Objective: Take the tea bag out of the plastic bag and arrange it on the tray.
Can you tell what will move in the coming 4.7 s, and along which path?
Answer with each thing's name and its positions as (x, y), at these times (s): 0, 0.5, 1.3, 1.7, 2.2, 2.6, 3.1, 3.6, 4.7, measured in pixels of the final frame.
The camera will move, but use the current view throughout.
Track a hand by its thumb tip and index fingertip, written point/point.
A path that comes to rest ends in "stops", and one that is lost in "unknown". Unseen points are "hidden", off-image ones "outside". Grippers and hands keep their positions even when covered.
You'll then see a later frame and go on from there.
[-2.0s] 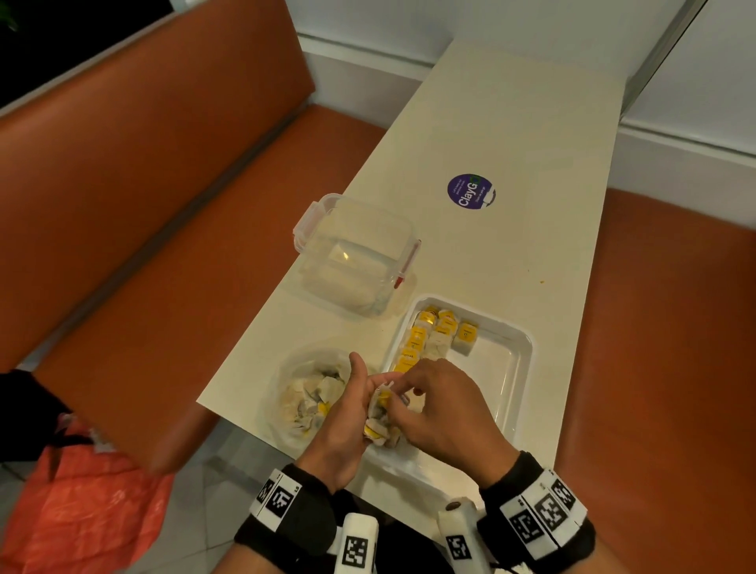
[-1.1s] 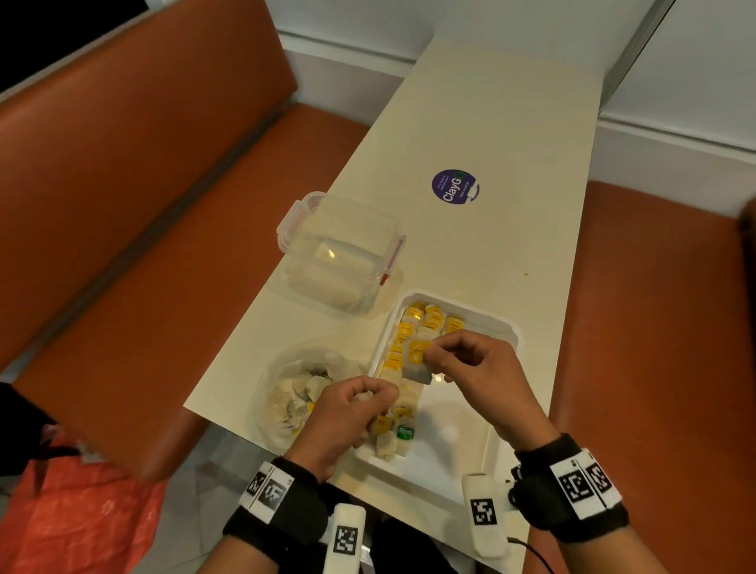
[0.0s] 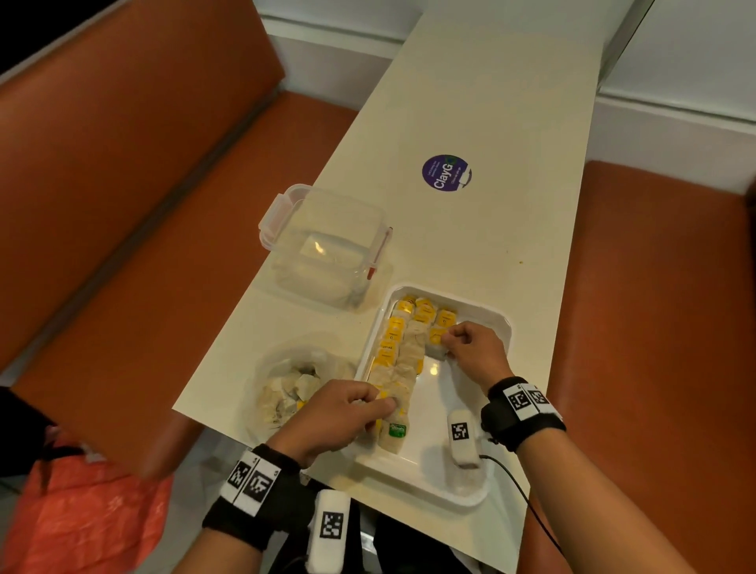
yellow-tagged tea bag: (436, 340) (441, 330) (444, 325) stops
yellow-tagged tea bag: hidden hidden (407, 377) (402, 396) (427, 358) (435, 343) (436, 340) stops
yellow-tagged tea bag: hidden hidden hidden hidden hidden hidden hidden (379, 396) (406, 388)
handful of tea bags: hidden hidden (366, 413) hidden hidden hidden (358, 396) (375, 414) (373, 416)
left hand: (397, 399)/(378, 422) (391, 385)/(380, 405) (395, 368)/(393, 399) (397, 378)/(389, 403) (365, 360)/(376, 378) (351, 360)/(364, 386) (345, 339)/(384, 366) (348, 341)/(403, 362) (388, 354)/(410, 361)
right hand: (442, 335)/(445, 337) (452, 327)/(452, 327) (403, 396)/(397, 360) (439, 398)/(422, 376) (432, 360)/(436, 355) (436, 345)/(441, 339) (414, 339)/(425, 331) (381, 439)/(373, 398) (419, 380)/(415, 381)

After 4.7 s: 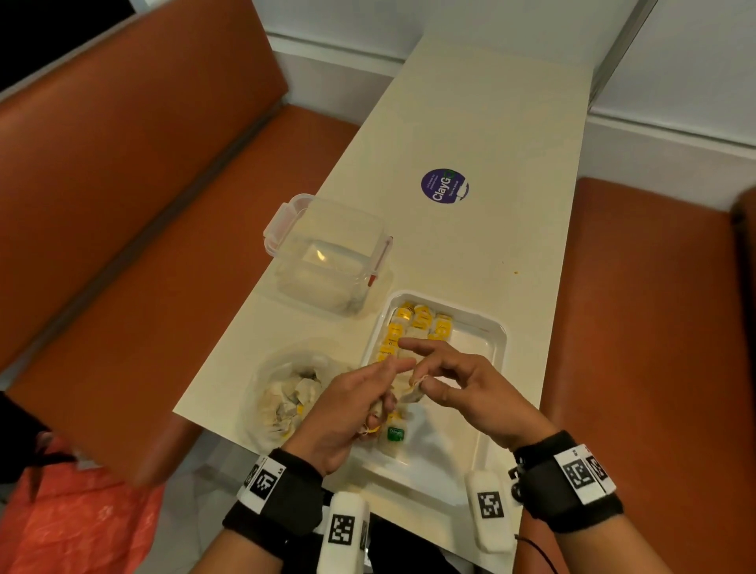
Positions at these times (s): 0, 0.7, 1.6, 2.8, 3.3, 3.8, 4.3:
yellow-tagged tea bag: (406, 389) (415, 382) (432, 355) stops
yellow-tagged tea bag: hidden hidden hidden (382, 388) (417, 375) (434, 372) (434, 381)
handful of tea bags: (374, 417) hidden hidden (366, 403) hidden hidden hidden
left hand: (390, 357)/(410, 365) (418, 390)/(416, 398) (390, 392)/(393, 394) (373, 381)/(382, 367) (391, 365)/(395, 375) (399, 393)/(400, 377) (428, 387)/(426, 352)
right hand: (419, 382)/(416, 382) (425, 385)/(424, 367) (432, 356)/(438, 346) (399, 385)/(404, 385) (425, 363)/(422, 367) (444, 355)/(427, 350) (441, 362)/(427, 362)

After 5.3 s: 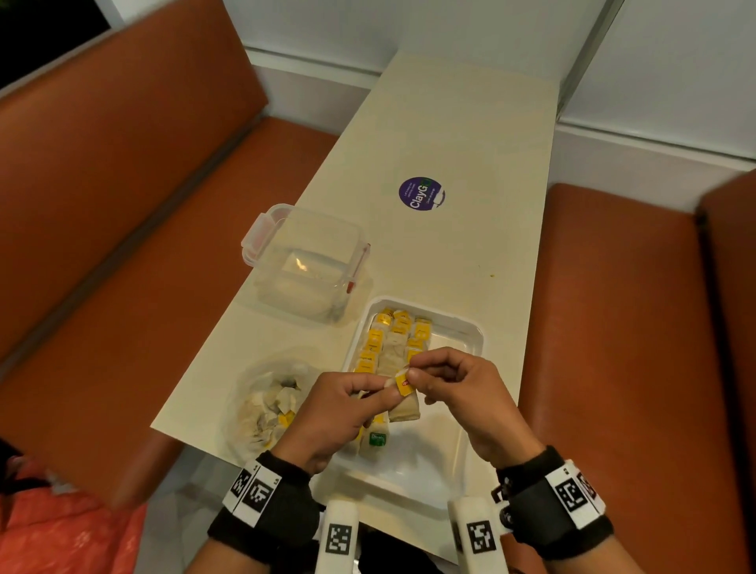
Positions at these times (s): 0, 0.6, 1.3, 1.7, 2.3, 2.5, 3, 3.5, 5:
yellow-tagged tea bag: (404, 393) (397, 398) (398, 397) (400, 404) (408, 378) (408, 376) (412, 367) hidden (412, 361)
yellow-tagged tea bag: hidden hidden hidden hidden hidden hidden hidden (345, 402) (409, 378)
left hand: (394, 388)/(396, 386) (390, 395)/(396, 391) (389, 398)/(387, 389) (397, 401)/(399, 384) (357, 386)/(360, 379) (342, 385)/(347, 381) (343, 378)/(347, 376) (303, 339)/(360, 355) (359, 380)/(364, 386)
right hand: (411, 374)/(413, 365) (405, 383)/(406, 364) (412, 401)/(411, 389) (416, 412)/(400, 403) (410, 381)/(411, 380) (406, 375)/(412, 375) (409, 367)/(422, 367) (347, 426)/(340, 388) (414, 376)/(418, 374)

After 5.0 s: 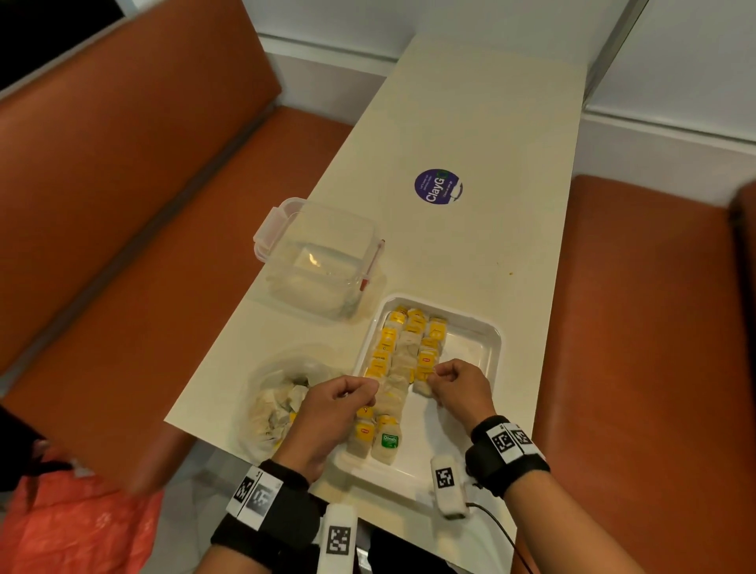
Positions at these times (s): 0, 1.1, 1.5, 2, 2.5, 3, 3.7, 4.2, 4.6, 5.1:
yellow-tagged tea bag: hidden (377, 388) (382, 394) (390, 404) (382, 393) (423, 392) (419, 382) stops
left hand: (371, 382)/(377, 388) (352, 341)/(401, 359) (371, 376)/(400, 371) (380, 401)/(382, 371) (382, 394)/(388, 388) (329, 383)/(329, 374) (289, 409)/(285, 386) (315, 406)/(313, 391) (308, 399)/(311, 393) (299, 397)/(302, 394)
right hand: (427, 377)/(432, 375) (377, 408)/(367, 369) (383, 399)/(378, 378) (397, 402)/(398, 369) (395, 417)/(395, 379) (427, 392)/(431, 390) (426, 378)/(430, 379) (423, 375)/(436, 367) (421, 374)/(426, 371) (413, 377)/(417, 375)

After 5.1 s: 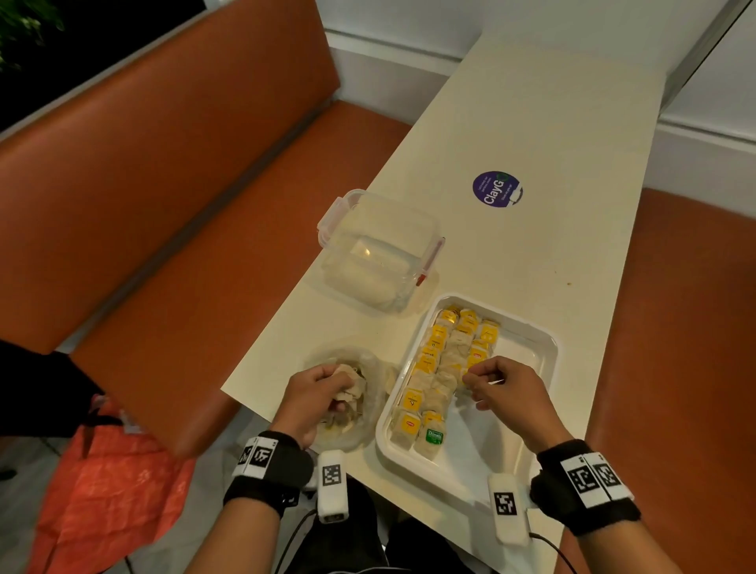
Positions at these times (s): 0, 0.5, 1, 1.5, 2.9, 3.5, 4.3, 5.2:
yellow-tagged tea bag: hidden (331, 397) (394, 385) (473, 381) (459, 399) (462, 387) hidden (464, 388)
yellow-tagged tea bag: hidden hidden hidden hidden hidden hidden (411, 409) (472, 407)
handful of tea bags: (348, 386) (325, 395) (374, 388) (390, 400) (388, 404) (385, 406) (405, 420) (397, 414)
left hand: (351, 382)/(354, 379) (320, 379)/(325, 376) (392, 354)/(386, 370) (404, 360)/(401, 379) (405, 367)/(403, 383) (403, 369)/(401, 386) (399, 354)/(443, 387) (415, 374)/(417, 382)
right hand: (467, 376)/(471, 375) (430, 393)/(433, 387) (412, 412)/(404, 368) (485, 384)/(487, 381) (465, 393)/(466, 390) (466, 383)/(468, 378) (415, 412)/(408, 399) (471, 416)/(478, 417)

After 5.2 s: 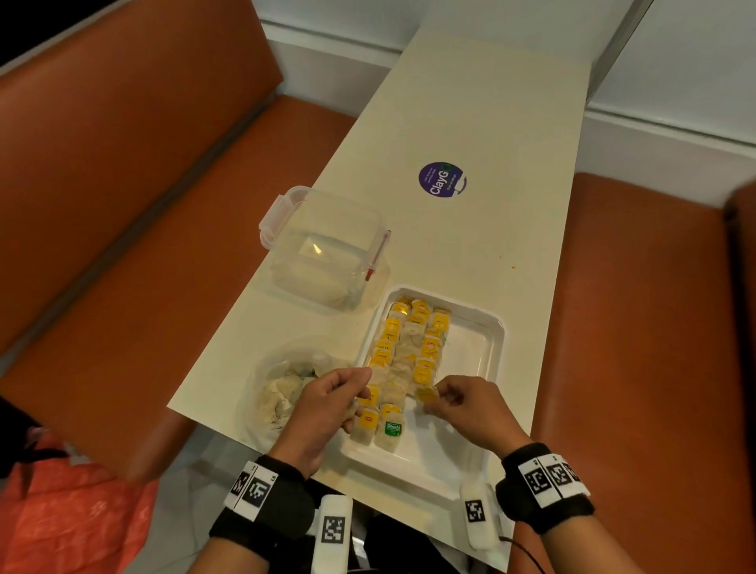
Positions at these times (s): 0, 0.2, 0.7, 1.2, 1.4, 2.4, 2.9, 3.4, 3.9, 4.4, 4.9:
yellow-tagged tea bag: (426, 395) (418, 408) (415, 391) hidden hidden (414, 385) stops
green-tagged tea bag: hidden hidden hidden (373, 400) (384, 401) (420, 421) (413, 408) (413, 403) stops
left hand: (365, 370)/(369, 377) (362, 367)/(368, 376) (357, 371)/(362, 377) (342, 353)/(382, 368) (347, 350)/(393, 368) (307, 378)/(309, 373) (299, 417)/(287, 388) (301, 417)/(294, 383) (287, 415)/(295, 406) (278, 385)/(278, 370) (283, 377)/(282, 356)
right hand: (425, 405)/(432, 405) (422, 415)/(425, 410) (417, 401)/(429, 398) (378, 415)/(379, 380) (367, 422)/(366, 390) (417, 423)/(419, 417) (413, 402)/(415, 396) (417, 393)/(425, 378) (420, 388)/(428, 381) (416, 378)/(422, 373) (287, 420)/(298, 365)

